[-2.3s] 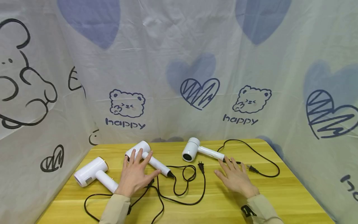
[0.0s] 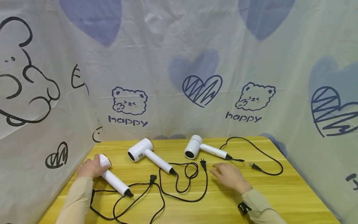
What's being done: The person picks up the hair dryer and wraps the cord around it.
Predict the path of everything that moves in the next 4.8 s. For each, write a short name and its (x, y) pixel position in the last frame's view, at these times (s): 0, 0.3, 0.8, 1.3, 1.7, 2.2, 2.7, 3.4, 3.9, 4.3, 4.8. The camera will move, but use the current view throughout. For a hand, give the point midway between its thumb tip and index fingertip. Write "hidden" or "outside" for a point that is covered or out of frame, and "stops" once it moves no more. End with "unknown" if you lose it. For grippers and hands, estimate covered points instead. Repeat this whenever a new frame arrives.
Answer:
white hair dryer with gold rim: (103, 171) (104, 172) (112, 172) (136, 156) (153, 154) (158, 156) (158, 155) (159, 155) (156, 158) (155, 159) (155, 154)
left hand: (106, 159) (108, 163) (118, 161) (130, 145) (147, 144) (156, 148) (154, 147) (156, 146) (157, 148) (155, 149) (150, 144)
right hand: (209, 165) (208, 165) (209, 166) (200, 164) (190, 163) (202, 153) (198, 144) (196, 156) (201, 153) (199, 145) (196, 142)

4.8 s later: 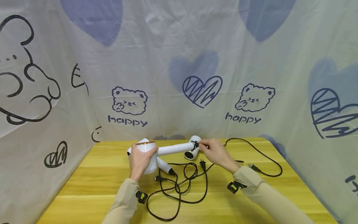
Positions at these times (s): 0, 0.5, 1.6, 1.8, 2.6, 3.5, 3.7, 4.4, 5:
white hair dryer with gold rim: (154, 154) (154, 153) (159, 157) (160, 158) (161, 157) (162, 157) (161, 156) (155, 154) (155, 153)
left hand: (149, 144) (149, 144) (157, 146) (159, 148) (158, 147) (159, 147) (156, 146) (150, 145) (150, 144)
right hand: (196, 143) (195, 155) (205, 157) (208, 150) (200, 139) (199, 137) (199, 137) (197, 151) (200, 158)

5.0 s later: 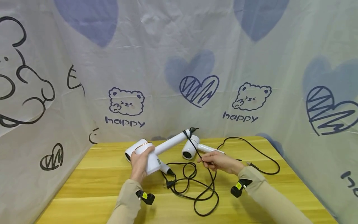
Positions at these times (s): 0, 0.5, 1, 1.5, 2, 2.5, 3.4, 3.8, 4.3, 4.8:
white hair dryer with gold rim: (153, 154) (156, 154) (157, 159) (161, 161) (164, 159) (159, 159) (158, 154) (156, 151) (156, 148) (159, 148)
left hand: (148, 145) (154, 145) (157, 149) (159, 150) (161, 149) (157, 148) (153, 144) (150, 142) (150, 138) (157, 139)
right hand: (198, 158) (199, 160) (204, 149) (204, 139) (202, 134) (202, 132) (199, 136) (199, 140) (197, 144) (204, 148)

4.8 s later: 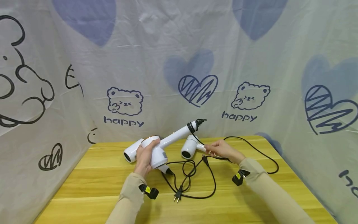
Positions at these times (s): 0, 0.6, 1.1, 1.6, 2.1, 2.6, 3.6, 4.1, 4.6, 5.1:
white hair dryer with gold rim: (158, 148) (163, 152) (162, 155) (159, 152) (161, 151) (158, 152) (153, 147) (154, 148) (152, 147) (156, 149)
left hand: (156, 139) (163, 142) (161, 145) (158, 143) (158, 140) (156, 142) (148, 138) (149, 139) (149, 138) (154, 140)
right hand: (203, 148) (208, 139) (204, 131) (206, 128) (199, 128) (197, 131) (191, 140) (192, 145) (199, 144) (202, 140)

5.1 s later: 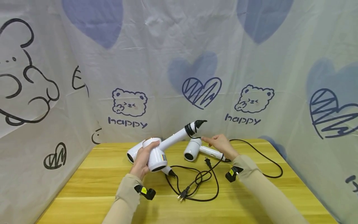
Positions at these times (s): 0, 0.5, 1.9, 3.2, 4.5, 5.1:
white hair dryer with gold rim: (159, 151) (159, 154) (162, 154) (158, 150) (167, 157) (163, 153)
left hand: (158, 141) (159, 144) (159, 144) (157, 142) (164, 147) (160, 144)
right hand: (205, 141) (205, 131) (195, 132) (201, 145) (198, 134) (196, 138)

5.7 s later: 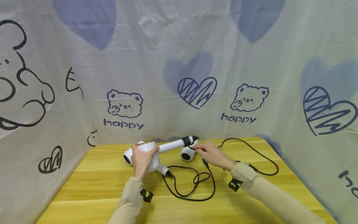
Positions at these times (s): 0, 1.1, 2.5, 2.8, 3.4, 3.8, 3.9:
white hair dryer with gold rim: (154, 152) (158, 152) (165, 161) (162, 158) (155, 153) (156, 155) (158, 155)
left hand: (150, 143) (156, 143) (162, 151) (158, 148) (151, 145) (153, 146) (154, 146)
right hand: (191, 146) (199, 155) (196, 138) (194, 137) (194, 144) (199, 153) (200, 154)

